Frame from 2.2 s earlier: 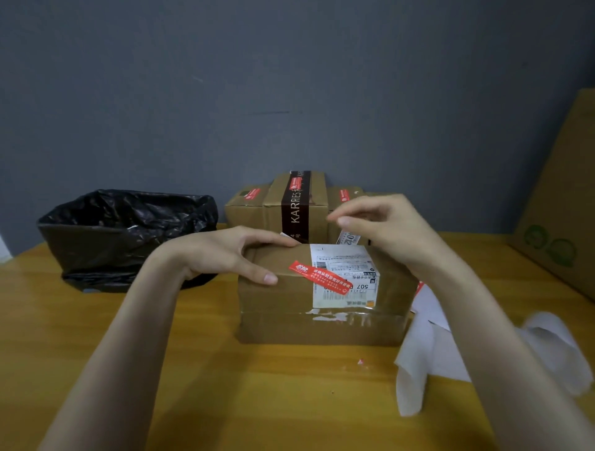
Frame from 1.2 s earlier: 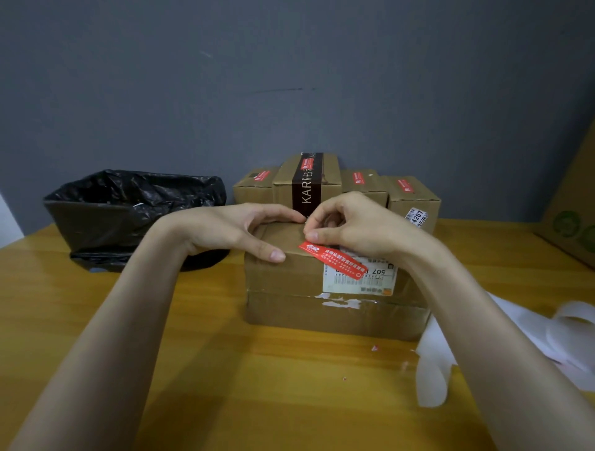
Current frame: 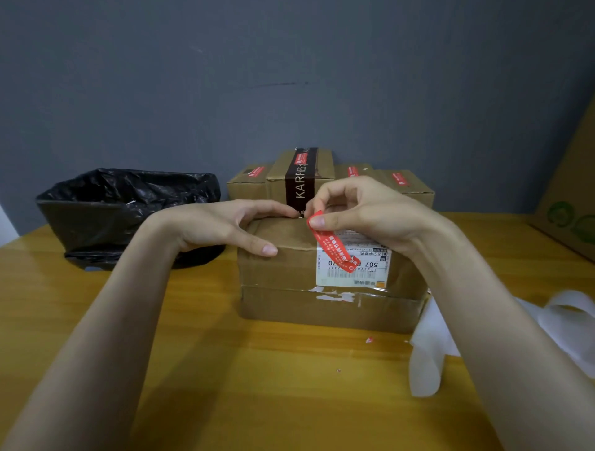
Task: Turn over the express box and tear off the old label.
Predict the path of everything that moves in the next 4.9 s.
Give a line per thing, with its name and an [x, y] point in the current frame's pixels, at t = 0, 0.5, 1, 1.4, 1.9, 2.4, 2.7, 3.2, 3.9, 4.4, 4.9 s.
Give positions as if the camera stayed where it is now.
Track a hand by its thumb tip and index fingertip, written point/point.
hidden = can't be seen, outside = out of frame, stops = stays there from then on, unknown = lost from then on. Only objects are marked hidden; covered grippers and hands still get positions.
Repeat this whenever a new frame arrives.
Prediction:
brown cardboard express box: [330, 277] [335, 273] [325, 263] [334, 286] stops
red label sticker: [334, 245] [354, 240] [379, 201] [360, 220] [337, 220] [334, 232] [344, 232] [342, 235] [330, 252] [331, 247] [339, 235]
left hand: [279, 255]/[303, 217] [276, 261]/[306, 212] [277, 215]/[284, 229] [284, 210]/[280, 221] [326, 210]/[322, 198] [309, 218]/[307, 222] [318, 219]/[318, 220] [312, 228]/[310, 228] [308, 241]/[301, 243] [307, 232]/[306, 240] [311, 228]/[308, 228]
right hand: [308, 228]/[315, 222] [343, 253]/[347, 230] [378, 185]/[376, 171] [345, 217]/[337, 197] [342, 235]/[317, 195] [346, 238]/[348, 238] [359, 235]/[357, 229] [366, 241]/[366, 229] [350, 252]/[345, 249] [348, 245]/[345, 246] [365, 243]/[346, 224]

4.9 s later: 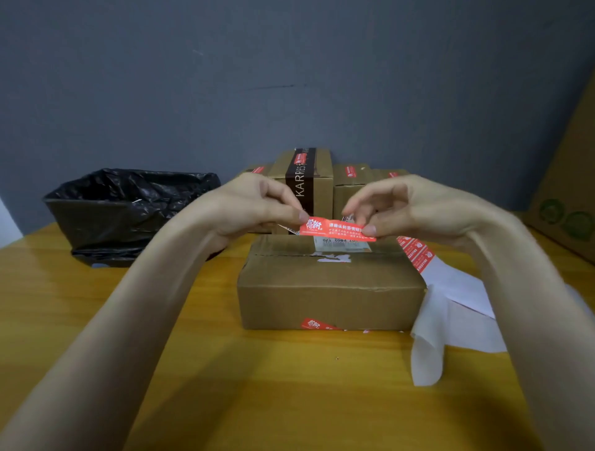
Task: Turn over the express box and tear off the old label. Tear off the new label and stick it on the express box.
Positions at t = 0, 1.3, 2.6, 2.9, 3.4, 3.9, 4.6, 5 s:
red label sticker: [337, 230] [324, 209] [175, 171] [162, 174] [152, 178] [144, 193] hidden hidden
left hand: [310, 224]/[307, 223] [320, 210]/[321, 190] [166, 168]/[156, 155] [154, 170]/[156, 167] [140, 171]/[146, 173] [139, 187]/[131, 178] [126, 186]/[134, 180] [183, 140]/[198, 144]
right hand: [362, 237]/[344, 219] [332, 214]/[333, 202] [182, 168]/[181, 157] [166, 171]/[165, 161] [180, 169]/[188, 163] [190, 172]/[189, 166] [204, 172]/[197, 167] [263, 150]/[252, 152]

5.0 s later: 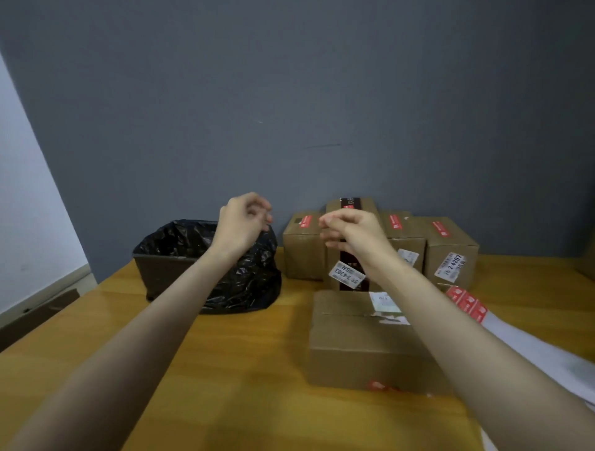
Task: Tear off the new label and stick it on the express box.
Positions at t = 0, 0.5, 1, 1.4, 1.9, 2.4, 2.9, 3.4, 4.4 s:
red label sticker: hidden hidden hidden [495, 304] [514, 269] [488, 280] [523, 272] [556, 250] [461, 257]
white label backing strip: [530, 353] [530, 353] [513, 373] [504, 362] [507, 344] [492, 351] [493, 354] [489, 360] [480, 366]
left hand: [256, 209]/[268, 212] [485, 298]/[477, 289] [457, 346]/[471, 327] [484, 316]/[487, 320] [487, 281]/[487, 279] [484, 285]/[492, 282] [452, 289]/[471, 289] [472, 287]/[477, 290] [446, 244]/[449, 246]
right hand: [326, 218]/[317, 220] [494, 271]/[494, 265] [466, 326]/[490, 297] [486, 306]/[484, 300] [521, 271]/[522, 261] [484, 281]/[485, 273] [549, 256]/[543, 259] [574, 240]/[570, 242] [486, 277]/[486, 275]

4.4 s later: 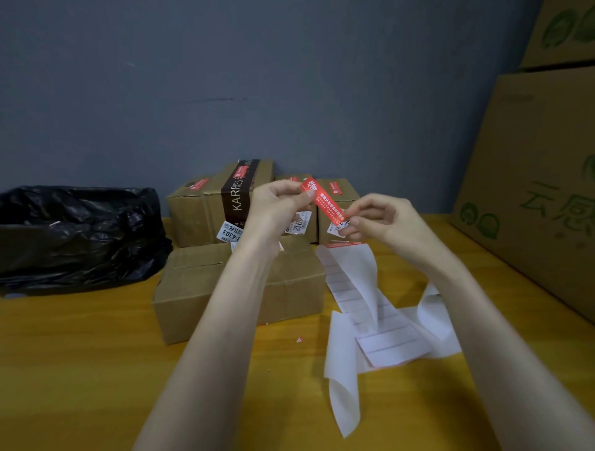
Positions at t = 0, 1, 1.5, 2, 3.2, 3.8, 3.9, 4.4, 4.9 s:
red label sticker: [325, 203] [314, 198] [258, 212] [250, 226] [246, 255] stops
left hand: [314, 191]/[315, 191] [298, 191]/[288, 192] [248, 210]/[246, 213] [229, 229]/[230, 225] [231, 245]/[221, 234] [231, 249]/[220, 237] [231, 250]/[219, 238] [231, 250]/[218, 235] [230, 246]/[221, 239]
right hand: [348, 220]/[346, 218] [334, 199]/[337, 198] [271, 201]/[276, 202] [267, 222]/[264, 220] [259, 242]/[270, 229] stops

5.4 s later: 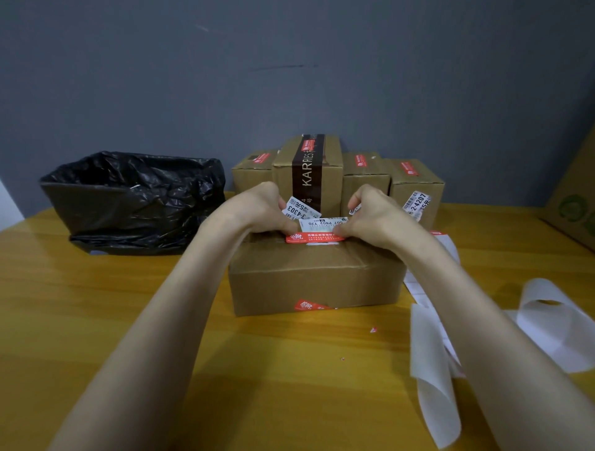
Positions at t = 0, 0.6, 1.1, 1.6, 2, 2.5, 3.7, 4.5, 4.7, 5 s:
red label sticker: [311, 306] [311, 306] [311, 306] [311, 306] [311, 306] [311, 306] [311, 306] [311, 306] [320, 251] [321, 253]
left hand: [301, 228]/[286, 210] [298, 236]/[287, 211] [285, 218]/[285, 211] [294, 231]/[274, 218] [302, 238]/[276, 227] [278, 283]/[289, 212] [280, 269]/[305, 197] [268, 271]/[286, 210] stops
right hand: [328, 228]/[344, 205] [326, 233]/[345, 207] [332, 228]/[350, 209] [327, 228]/[347, 214] [328, 235]/[346, 217] [350, 234]/[354, 208] [395, 202]/[380, 229] [291, 209]/[278, 213] [288, 227]/[279, 229] [280, 236]/[282, 238]

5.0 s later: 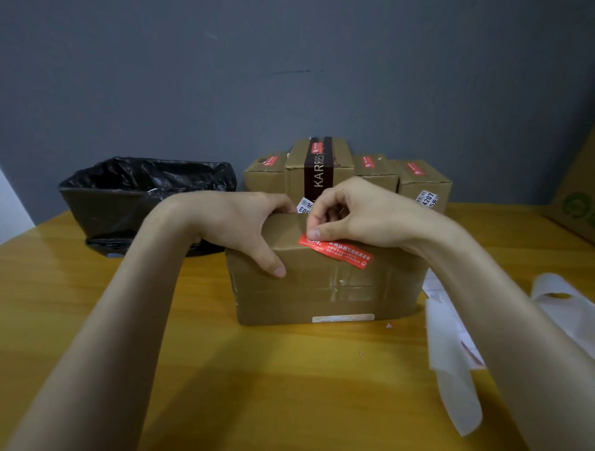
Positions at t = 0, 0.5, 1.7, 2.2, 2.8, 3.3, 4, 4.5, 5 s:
brown cardboard express box: [325, 270] [324, 269] [326, 269] [326, 270] [326, 270] [325, 271] [320, 265] [331, 289] [334, 287]
red label sticker: [336, 251] [334, 250] [338, 248] [341, 248] [358, 245] [379, 247] [477, 236] [400, 200] [367, 211]
left hand: [288, 270]/[300, 212] [288, 271]/[299, 212] [287, 266]/[302, 215] [287, 266]/[303, 216] [286, 266]/[304, 217] [285, 265]/[304, 218] [281, 260]/[298, 213] [293, 226]/[306, 236] [309, 231]/[313, 225]
right hand: [300, 235]/[302, 237] [294, 229]/[300, 236] [317, 234]/[316, 231] [335, 232]/[336, 230] [372, 251]/[374, 241] [411, 252]/[409, 240] [442, 209]/[442, 203] [393, 196]/[383, 169] [375, 230]/[352, 178]

